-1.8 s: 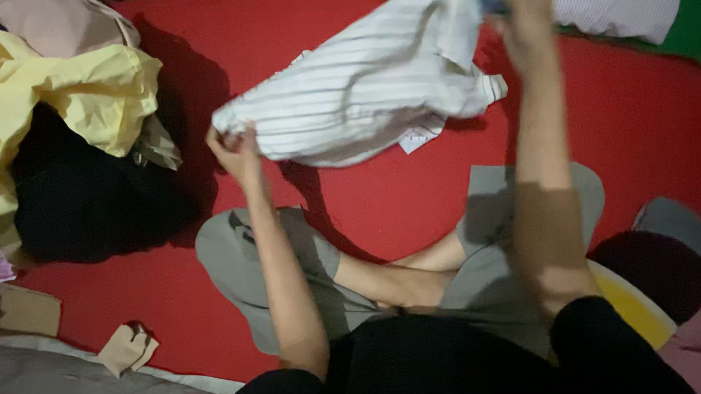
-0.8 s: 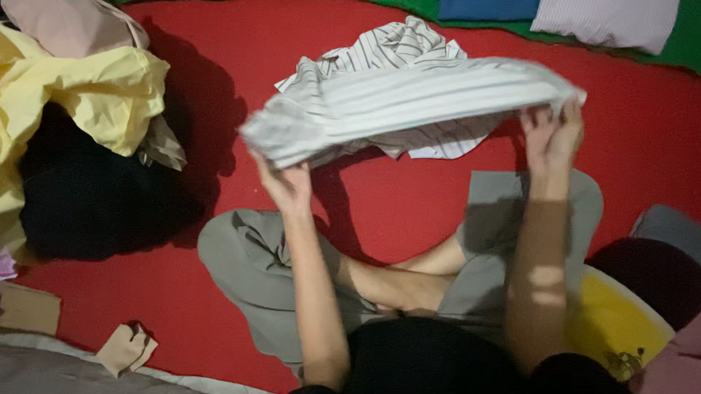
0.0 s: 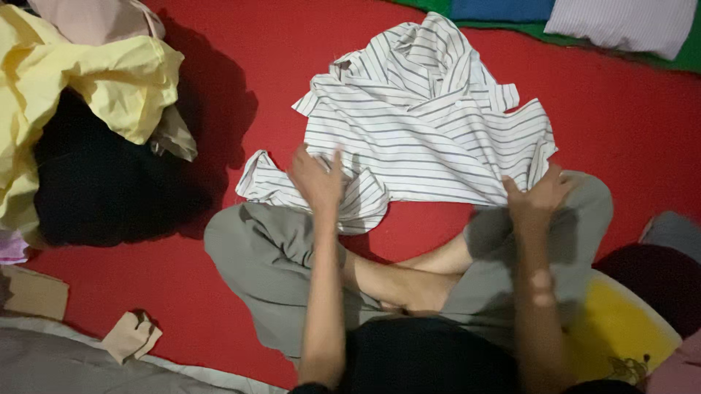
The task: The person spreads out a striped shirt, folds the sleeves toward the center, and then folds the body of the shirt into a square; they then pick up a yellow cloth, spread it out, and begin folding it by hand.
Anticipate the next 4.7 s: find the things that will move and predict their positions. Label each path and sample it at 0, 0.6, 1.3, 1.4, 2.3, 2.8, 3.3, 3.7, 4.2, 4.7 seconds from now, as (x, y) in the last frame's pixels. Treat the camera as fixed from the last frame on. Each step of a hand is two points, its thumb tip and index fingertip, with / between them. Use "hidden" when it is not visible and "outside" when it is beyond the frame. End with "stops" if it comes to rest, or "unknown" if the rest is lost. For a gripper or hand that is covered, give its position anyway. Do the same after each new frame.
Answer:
white striped shirt: (414, 129) (388, 113) outside outside (393, 66) (391, 104) (390, 117) (376, 99) (383, 99) (385, 99)
left hand: (338, 151)/(305, 148) (344, 165)/(324, 156) outside outside (288, 172)/(272, 143) (308, 206)/(300, 206) (271, 166)/(253, 163) (243, 136)/(221, 136) (302, 111)/(285, 87) (368, 102)/(352, 80)
right hand: (502, 182)/(546, 173) (412, 163)/(426, 152) outside outside (522, 129)/(532, 110) (504, 181)/(517, 167) (458, 136)/(481, 121) (356, 126)/(369, 98) (450, 87)/(472, 66) (494, 66)/(503, 58)

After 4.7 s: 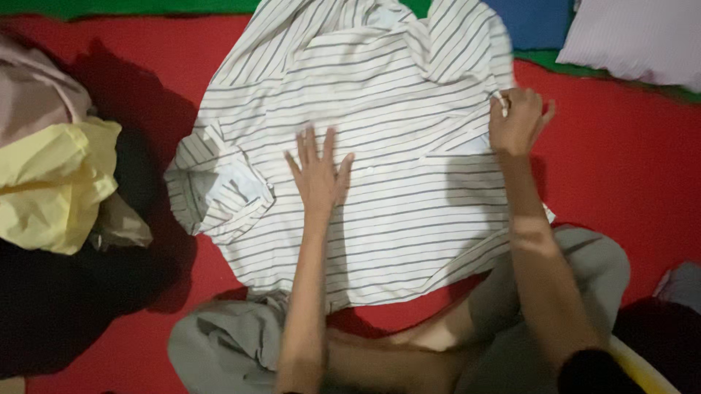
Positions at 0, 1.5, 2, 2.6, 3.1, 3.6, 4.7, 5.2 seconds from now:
white striped shirt: (367, 153) (343, 158) (363, 146) (370, 139) (368, 139) (374, 150) (383, 153) (377, 147)
left hand: (347, 155)/(327, 128) (399, 99)/(390, 80) (396, 60)/(395, 30) (410, 104)/(402, 69) (428, 161)/(414, 121) (431, 163)/(417, 123) (483, 265)/(486, 246) (503, 113)/(504, 107)
right hand: (494, 103)/(505, 94) (464, 134)/(476, 146) (544, 26)/(547, 20) (545, 108)/(553, 99) (491, 149)/(509, 158) (624, 139)/(628, 137) (550, 178)/(571, 168) (537, 76)/(549, 73)

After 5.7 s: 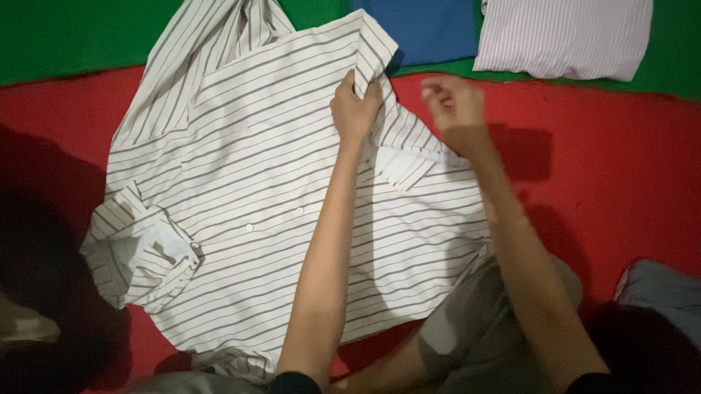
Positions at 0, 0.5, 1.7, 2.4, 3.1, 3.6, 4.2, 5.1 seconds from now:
white striped shirt: (285, 192) (297, 185) (291, 194) (302, 199) (277, 211) (282, 198) (280, 192) (269, 220)
left hand: (381, 80)/(368, 74) (405, 42)/(386, 22) (258, 247)/(241, 235) (231, 313)/(218, 314) (164, 314)/(112, 331) (238, 355)/(216, 345) (241, 305)/(213, 298) outside/(135, 386)
right hand: (419, 99)/(419, 88) (472, 114)/(478, 115) (402, 228)/(405, 215) (397, 292)/(386, 268) (390, 221)/(407, 213) (419, 238)/(416, 219) (421, 220)/(428, 209) (440, 214)/(444, 210)

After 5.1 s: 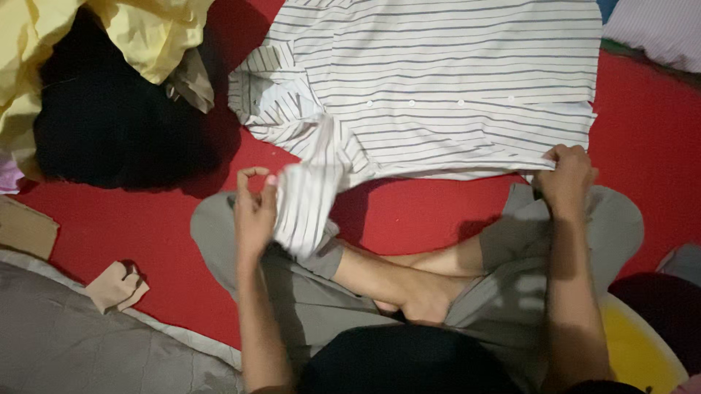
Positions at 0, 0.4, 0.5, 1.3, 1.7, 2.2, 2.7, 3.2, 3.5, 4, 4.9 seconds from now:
white striped shirt: (422, 90) (424, 75) (426, 71) (425, 79) (420, 81) (424, 74) (426, 79) (423, 78) (423, 76) (425, 67) (418, 67)
left hand: (275, 186)/(267, 175) (290, 87)/(269, 50) (294, 67)/(269, 33) (261, 156)/(256, 148) (274, 137)/(264, 125) (273, 106)/(255, 106) (270, 135)/(260, 123) (267, 123)/(250, 110) (311, 125)/(310, 126) (325, 130)/(328, 135) (310, 122)/(315, 129)
right hand: (543, 166)/(548, 163) (557, 144)/(577, 132) (557, 134)/(579, 130) (579, 116)/(586, 113) (565, 142)/(583, 129) (581, 112)/(592, 110) (597, 127)/(597, 127) (570, 121)/(588, 117) (514, 130)/(530, 117) (347, 85)/(347, 75) (529, 36)/(508, 33)

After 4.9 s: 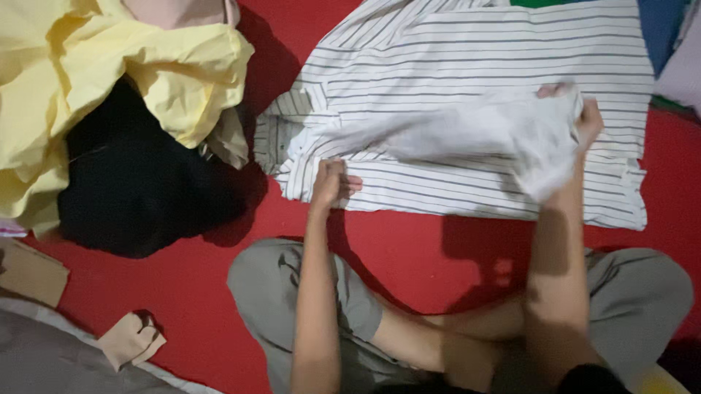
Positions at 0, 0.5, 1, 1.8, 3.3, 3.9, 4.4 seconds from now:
white striped shirt: (460, 115) (464, 119) (456, 122) (462, 121) (462, 104) (458, 133) (452, 139)
left hand: (338, 160)/(342, 165) (312, 151)/(336, 160) (307, 153)/(314, 159) (300, 157)/(294, 168) (358, 18)/outside (348, 74)/(346, 67) (333, 119)/(331, 115)
right hand: (585, 93)/(561, 88) (530, 193)/(556, 188) (611, 149)/(610, 131) (577, 193)/(593, 186) (556, 17)/outside (631, 108)/(629, 97) (613, 158)/(617, 150)

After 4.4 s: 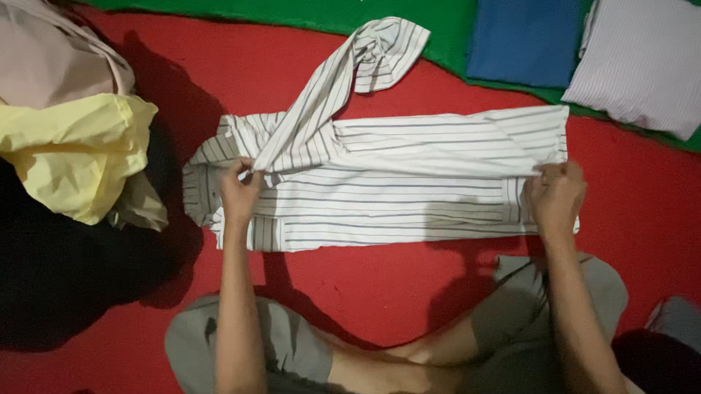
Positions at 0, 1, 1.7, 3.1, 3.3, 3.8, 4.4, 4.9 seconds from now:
left hand: (260, 168)/(257, 164) (343, 171)/(308, 136) (319, 144)/(324, 152) (249, 150)/(238, 149) (217, 119)/(211, 134) (221, 128)/(197, 118) (327, 146)/(306, 112) (305, 135)/(299, 116)
right hand: (539, 177)/(541, 169) (521, 140)/(573, 133) (470, 128)/(500, 106) (418, 174)/(460, 135) (419, 173)/(459, 134) (421, 178)/(464, 138) (496, 143)/(531, 116) (531, 137)/(533, 118)

